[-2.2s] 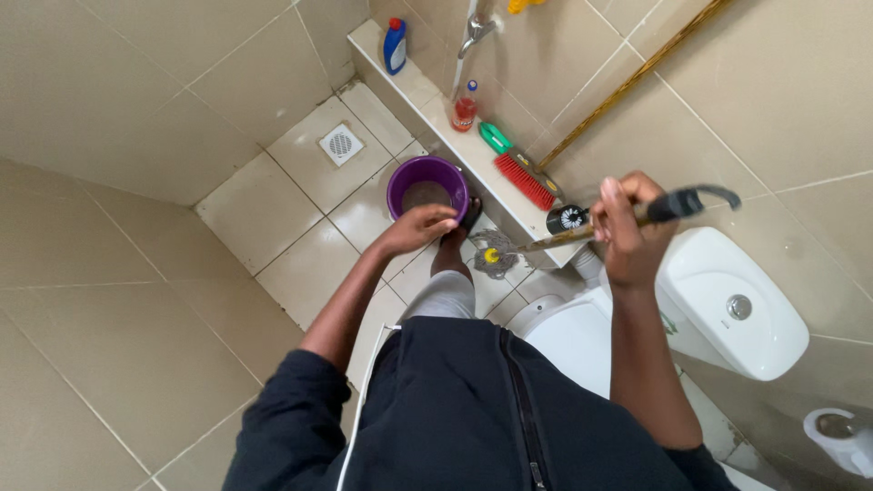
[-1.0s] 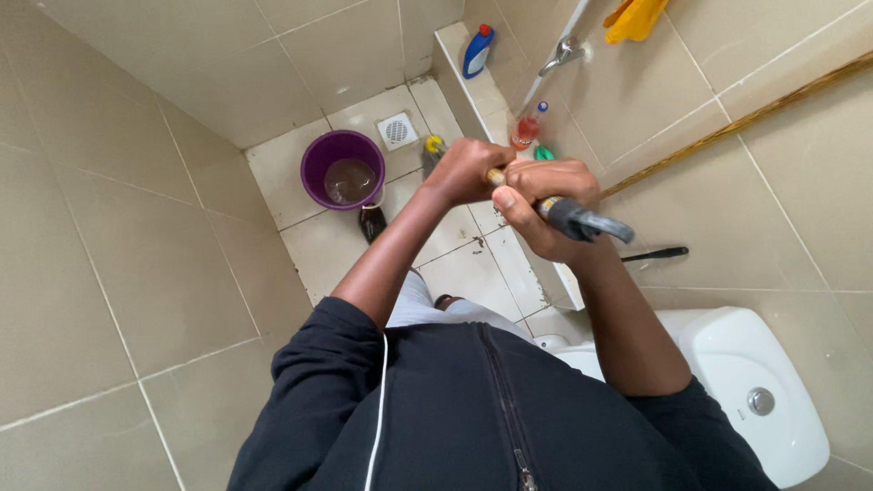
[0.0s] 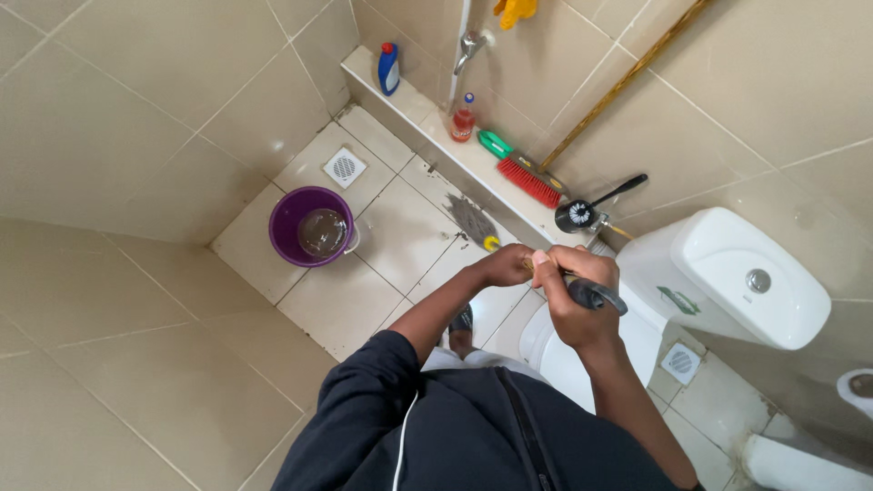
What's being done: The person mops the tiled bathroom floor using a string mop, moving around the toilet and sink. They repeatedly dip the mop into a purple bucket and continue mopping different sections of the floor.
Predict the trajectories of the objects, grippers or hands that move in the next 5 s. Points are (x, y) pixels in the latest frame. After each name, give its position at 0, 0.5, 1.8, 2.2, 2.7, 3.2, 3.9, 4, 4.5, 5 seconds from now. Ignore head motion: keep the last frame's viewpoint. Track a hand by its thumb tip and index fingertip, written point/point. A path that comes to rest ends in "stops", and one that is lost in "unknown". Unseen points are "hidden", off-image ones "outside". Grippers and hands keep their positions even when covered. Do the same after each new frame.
string mop with wooden handle: (527, 262) (516, 263) (632, 331) (537, 313) (569, 395) (548, 330) (604, 362) (583, 343) (502, 367) (588, 437)
left hand: (536, 273)/(542, 269) (509, 262)/(504, 261) (590, 329)/(591, 323) (524, 307)/(519, 297) (560, 396)/(545, 377) (546, 313)/(533, 314) (576, 356)/(565, 352) (553, 333)/(543, 331) (491, 348)/(484, 345) (564, 410)/(548, 400)
right hand: (537, 253)/(537, 279) (578, 288)/(560, 285) (782, 365)/(744, 377) (635, 362)/(620, 377) (669, 376)/(676, 402) (627, 433)/(633, 445) (741, 420)/(727, 414) (708, 410)/(695, 401) (612, 404)/(583, 394) (704, 466)/(698, 478)

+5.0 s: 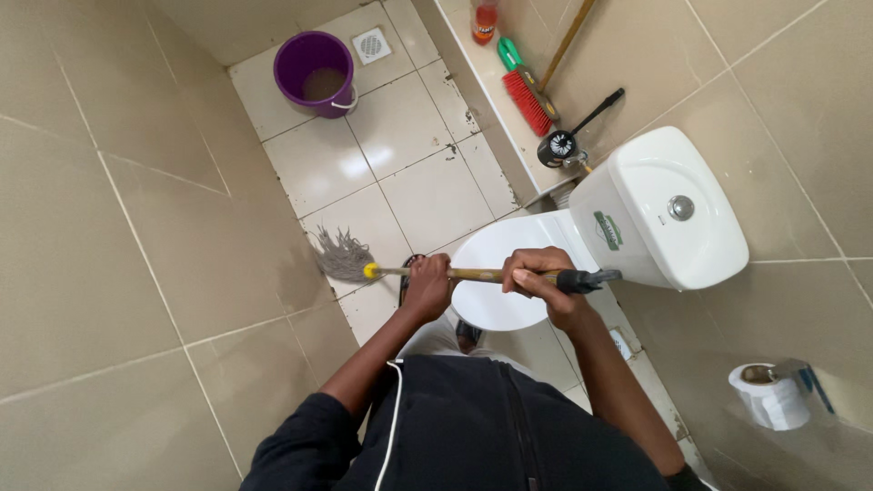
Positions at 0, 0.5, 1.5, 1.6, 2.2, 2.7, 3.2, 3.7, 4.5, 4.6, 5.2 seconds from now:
string mop with wooden handle: (456, 274) (497, 244) (403, 327) (407, 362) outside (422, 459) (417, 470) outside outside outside outside
left hand: (458, 277)/(449, 265) (508, 247)/(510, 228) (414, 311)/(403, 299) (415, 339)/(408, 326) (494, 470)/(492, 458) (419, 412)/(413, 400) (430, 436)/(415, 421) outside outside outside (493, 459)/(491, 448)
right hand: (518, 271)/(512, 288) (477, 294)/(472, 293) (423, 332)/(412, 331) (417, 386)/(410, 386) outside outside outside outside outside outside outside

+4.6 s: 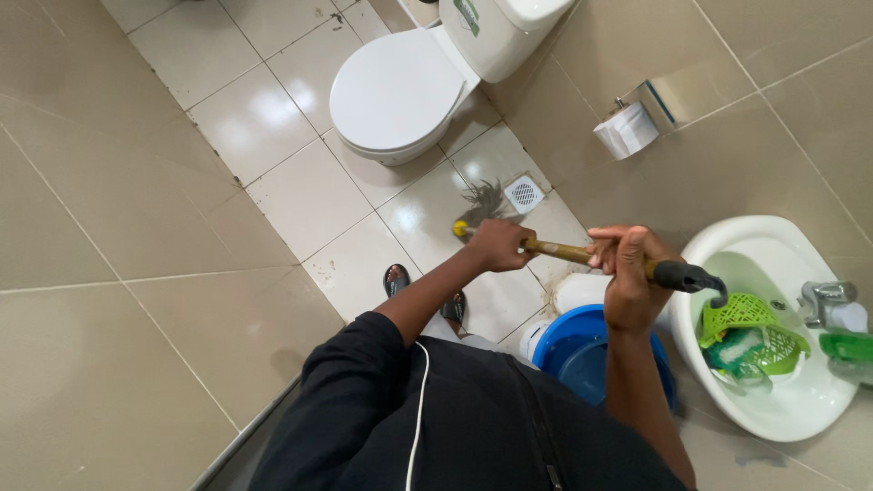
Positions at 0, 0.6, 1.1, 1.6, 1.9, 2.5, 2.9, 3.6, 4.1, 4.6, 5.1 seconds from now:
string mop with wooden handle: (535, 245) (311, 149) (316, 170) (458, 226) (552, 254) (470, 298) (513, 307) (446, 262) (486, 296) (406, 242) (437, 270)
left hand: (531, 255)/(525, 249) (327, 161)/(325, 154) (338, 183)/(329, 183) (468, 214)/(460, 220) (548, 248)/(540, 248) (471, 306)/(460, 297) (512, 297)/(504, 294) (445, 256)/(438, 255) (484, 294)/(472, 287) (402, 223)/(394, 219) (439, 269)/(421, 263)
right hand: (634, 232)/(594, 236) (333, 161)/(328, 164) (335, 125)/(320, 134) (481, 250)/(469, 257) (599, 283)/(582, 281) (556, 291)/(535, 295) (580, 353)/(558, 348) (547, 276)/(538, 265) (593, 286)/(590, 279) (459, 288)/(455, 289) (537, 232)/(534, 233)

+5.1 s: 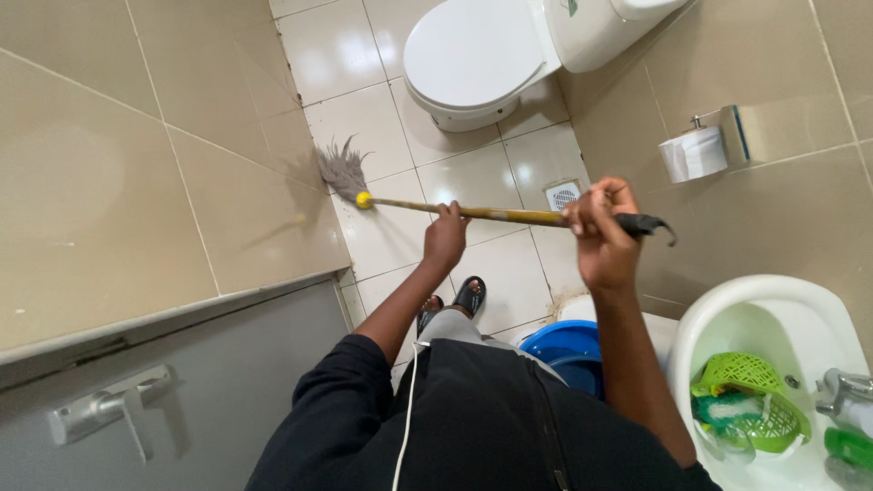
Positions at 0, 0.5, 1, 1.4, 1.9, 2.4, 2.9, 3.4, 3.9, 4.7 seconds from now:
string mop with wooden handle: (472, 213) (621, 266) (720, 123) (687, 15) outside outside outside outside outside outside
left hand: (469, 218)/(453, 206) (599, 261)/(600, 245) (739, 141)/(710, 152) outside outside outside outside outside outside outside
right hand: (597, 196)/(593, 197) (691, 344)/(680, 341) (767, 294)/(762, 273) (624, 274)/(602, 274) (519, 152)/(507, 163) outside outside outside outside outside

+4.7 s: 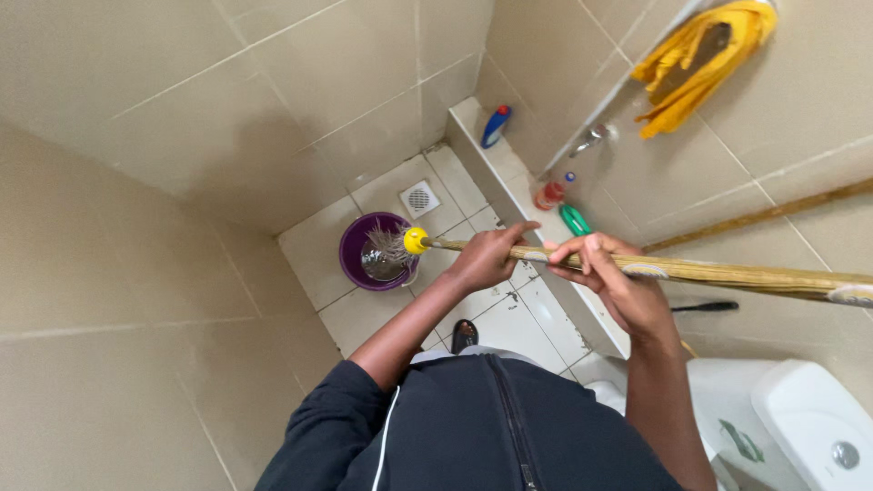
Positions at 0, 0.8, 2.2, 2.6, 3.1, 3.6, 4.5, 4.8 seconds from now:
string mop with wooden handle: (600, 263) (663, 167) (527, 136) (552, 103) (553, 169) (546, 108) (569, 257) (583, 258)
blue cleaner bottle with red cap: (496, 125) (496, 125) (442, 75) (440, 77) (450, 55) (437, 64) (485, 21) (511, 18)
left hand: (518, 255)/(534, 220) (580, 150)/(583, 130) (436, 99)/(421, 99) (435, 101)/(421, 99) (448, 80)/(434, 76) (433, 85)/(420, 83) (478, 36)/(455, 22) (511, 64)/(494, 53)
right hand: (599, 241)/(592, 269) (654, 128)/(634, 150) (537, 135)/(527, 135) (543, 99)/(540, 105) (571, 183)/(557, 185) (532, 95)/(530, 101) (624, 288)/(606, 288) (634, 293)/(620, 297)

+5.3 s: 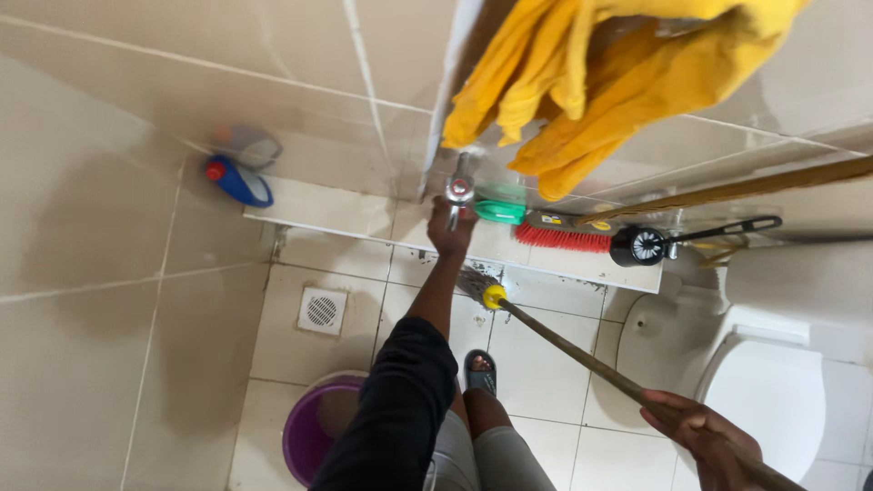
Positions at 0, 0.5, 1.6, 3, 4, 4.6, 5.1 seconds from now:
string mop with wooden handle: (634, 391) (668, 392) (658, 456) outside (492, 459) (557, 458) outside
clear bottle of red liquid: (457, 215) (322, 214) (334, 308) stops
left hand: (476, 211)/(451, 200) (340, 196)/(295, 201) (603, 362)/(580, 365) (740, 471)/(721, 472) (456, 420)/(443, 400) (535, 414)/(519, 416) outside
right hand: (693, 426)/(681, 431) (775, 437)/(757, 450) outside outside outside outside outside

